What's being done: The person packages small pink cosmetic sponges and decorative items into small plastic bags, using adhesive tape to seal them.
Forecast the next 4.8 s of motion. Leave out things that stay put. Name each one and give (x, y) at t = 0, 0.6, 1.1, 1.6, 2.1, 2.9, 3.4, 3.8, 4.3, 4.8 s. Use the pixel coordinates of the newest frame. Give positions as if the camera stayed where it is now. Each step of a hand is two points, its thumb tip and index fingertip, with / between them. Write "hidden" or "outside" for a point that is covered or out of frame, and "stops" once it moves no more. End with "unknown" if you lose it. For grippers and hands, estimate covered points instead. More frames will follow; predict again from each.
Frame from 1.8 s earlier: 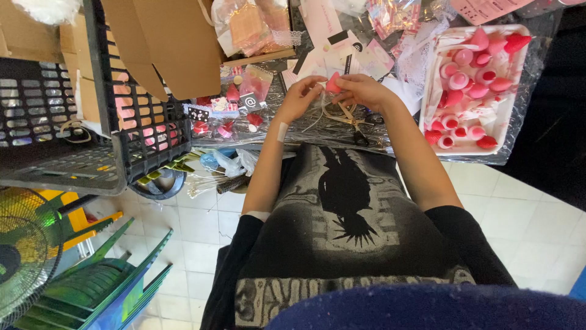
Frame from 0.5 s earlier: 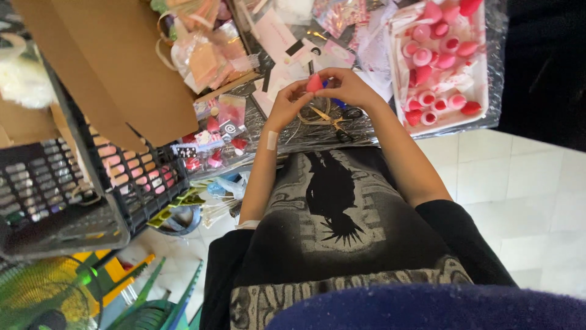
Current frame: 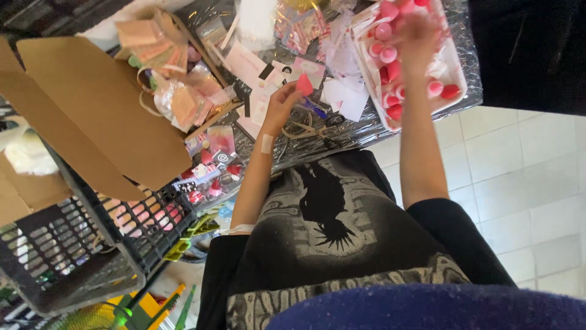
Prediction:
pink teardrop sponge: (304, 85) (318, 74) (275, 96) (211, 141) (197, 145) (207, 138) (209, 140) (195, 146) (219, 98) (275, 81)
coral pink teardrop sponge: (429, 31) (450, 26) (305, 80) (252, 117) (240, 123) (308, 71) (295, 63) (295, 63) (295, 63) (271, 81)
left hand: (300, 93)/(304, 83) (307, 85)/(309, 75) (285, 102)/(281, 85) (240, 130)/(239, 118) (233, 132)/(232, 119) (244, 129)/(236, 116) (243, 134)/(239, 120) (240, 135)/(233, 121) (237, 128)/(233, 117) (237, 127)/(230, 114)
right hand: (407, 25)/(410, 16) (440, 29)/(461, 19) (316, 77)/(307, 74) (263, 106)/(257, 104) (251, 101)/(238, 112) (315, 69)/(318, 58) (250, 108)/(249, 96) (238, 124)/(241, 119) (282, 65)/(288, 60) (327, 38)/(334, 29)

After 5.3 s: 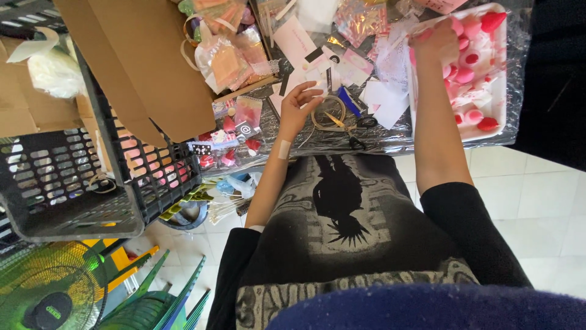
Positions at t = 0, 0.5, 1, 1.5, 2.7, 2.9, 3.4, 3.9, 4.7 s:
coral pink teardrop sponge: (370, 65) (340, 78) (321, 82) (330, 83) (326, 96) (325, 95) (328, 94) (326, 97) (323, 107)
small clear plastic bag: hidden (311, 100) (315, 103) (318, 104) (322, 108) (322, 108) (323, 107) (323, 110) (325, 113)
left hand: (319, 100)/(315, 84) (314, 104)/(309, 86) (315, 108)/(310, 99) (317, 112)/(312, 104) (320, 116)/(314, 109) (319, 117)/(314, 110) (320, 117)/(313, 108) (322, 118)/(315, 108) (323, 116)/(324, 100)
right hand: (411, 44)/(442, 30) (351, 77)/(340, 63) (330, 83)/(321, 69) (339, 68)/(320, 70) (332, 86)/(323, 79) (330, 86)/(323, 80) (333, 86)/(325, 80) (330, 87)/(323, 82) (329, 98)/(325, 92)

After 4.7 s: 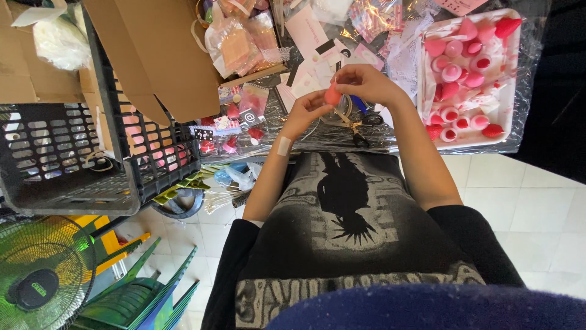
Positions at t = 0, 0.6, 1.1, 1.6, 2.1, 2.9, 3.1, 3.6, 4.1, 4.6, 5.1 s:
coral pink teardrop sponge: (332, 94) (326, 99) (322, 103) (319, 105) (319, 110) (321, 113) (319, 107) (315, 80) stops
small clear plastic bag: (332, 105) (323, 106) (317, 107) (315, 110) (316, 111) (318, 111) (314, 107) (312, 76) (314, 74) (321, 73) (321, 76)
left hand: (330, 107)/(332, 91) (330, 106)/(327, 88) (330, 110)/(322, 77) (325, 113)/(319, 97) (324, 126)/(325, 100) (329, 125)/(327, 85) (311, 113)/(314, 79) (312, 83)/(306, 69) (319, 85)/(317, 74) (317, 76)/(313, 64) (319, 80)/(315, 68)
right hand: (338, 88)/(335, 82) (331, 98)/(333, 88) (331, 107)/(327, 95) (327, 106)/(327, 99) (327, 108)/(327, 102) (334, 120)/(326, 111) (330, 113)/(326, 104) (327, 90)/(322, 81) stops

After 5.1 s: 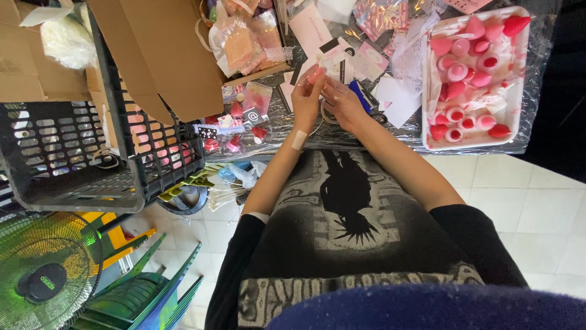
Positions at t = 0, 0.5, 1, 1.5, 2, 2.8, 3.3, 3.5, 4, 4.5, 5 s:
coral pink teardrop sponge: (315, 76) (298, 78) (308, 88) (309, 96) (298, 110) (284, 112) stops
small clear plastic bag: (322, 73) (312, 81) (317, 85) (313, 93) (299, 101) (287, 106) stops
clear packet with red sponge and black @ card: (256, 126) (256, 126) (256, 126) (256, 126) (256, 126) (267, 125) (275, 96) (278, 88) (283, 76) (284, 70) (274, 77)
left hand: (321, 78)/(317, 66) (290, 77)/(291, 67) (303, 90)/(304, 84) (304, 99)/(307, 94) (282, 117)/(277, 107) (259, 135)/(248, 127) (267, 105)/(265, 99) (266, 92)/(267, 87) (271, 86)/(267, 75) (266, 83)/(262, 71) (269, 85)/(263, 67)
right hand: (327, 88)/(323, 77) (339, 74)/(337, 66) (331, 77)/(330, 75) (322, 88)/(324, 83) (308, 100)/(312, 99) (279, 131)/(282, 127) (284, 102)/(285, 95) (284, 94)/(285, 86) (287, 78)/(288, 69) (282, 79)/(284, 72) (271, 91)/(267, 53)

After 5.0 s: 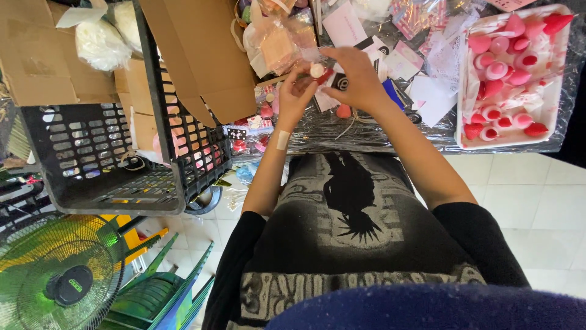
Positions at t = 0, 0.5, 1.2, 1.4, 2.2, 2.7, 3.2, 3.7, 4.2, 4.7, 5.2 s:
clear packet with red sponge and black @ card: (324, 76) (317, 78) (320, 70) (324, 71) (320, 103) (318, 95) (317, 97) (317, 97) (318, 99) (322, 94) (318, 90)
left hand: (315, 84)/(309, 66) (314, 80)/(306, 66) (315, 81)/(305, 61) (315, 82)/(308, 66) (313, 102)/(314, 106) (317, 103)/(316, 106) (312, 99)/(309, 92) (309, 95)/(306, 88) (312, 102)/(304, 87) (311, 101)/(308, 90) (308, 97)/(305, 86)
right hand: (323, 90)/(324, 51) (327, 83)/(328, 62) (332, 76)/(332, 57) (333, 77)/(337, 58) (331, 115)/(336, 94) (320, 108)/(323, 81) (327, 105)/(330, 82) (328, 98)/(329, 85) (328, 93)/(331, 93) (331, 91)/(332, 88) (324, 102)/(326, 88)

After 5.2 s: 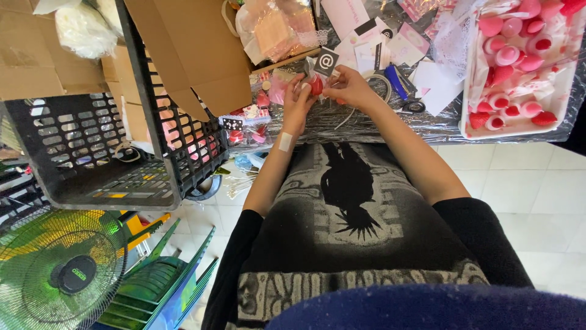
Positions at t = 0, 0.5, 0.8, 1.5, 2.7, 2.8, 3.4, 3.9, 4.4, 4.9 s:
coral pink teardrop sponge: (344, 97) (344, 97) (344, 97) (344, 97) (344, 97) (344, 97) (344, 97) (344, 97) (344, 97) (329, 95)
small clear plastic bag: (343, 89) (343, 89) (343, 89) (343, 89) (343, 89) (343, 89) (343, 89) (343, 89) (343, 89) (329, 86)
clear packet with red sponge and black @ card: (319, 79) (322, 85) (322, 88) (325, 90) (314, 90) (314, 93) (302, 101) (279, 113) (268, 110) (268, 110)
left hand: (308, 86)/(304, 74) (313, 92)/(305, 75) (311, 90)/(311, 80) (320, 94)/(318, 90) (303, 93)/(301, 85) (301, 94)/(299, 88) (285, 106)/(281, 97) (239, 118)/(235, 113) (270, 117)/(267, 110) (320, 90)/(313, 84)
right hand: (324, 92)/(327, 77) (325, 80)/(325, 74) (326, 78)/(323, 70) (325, 81)/(324, 77) (324, 96)/(322, 91) (323, 97)/(321, 92) (313, 105)/(312, 100) (287, 118)/(287, 113) (319, 81)/(321, 76) (337, 89)/(342, 80)

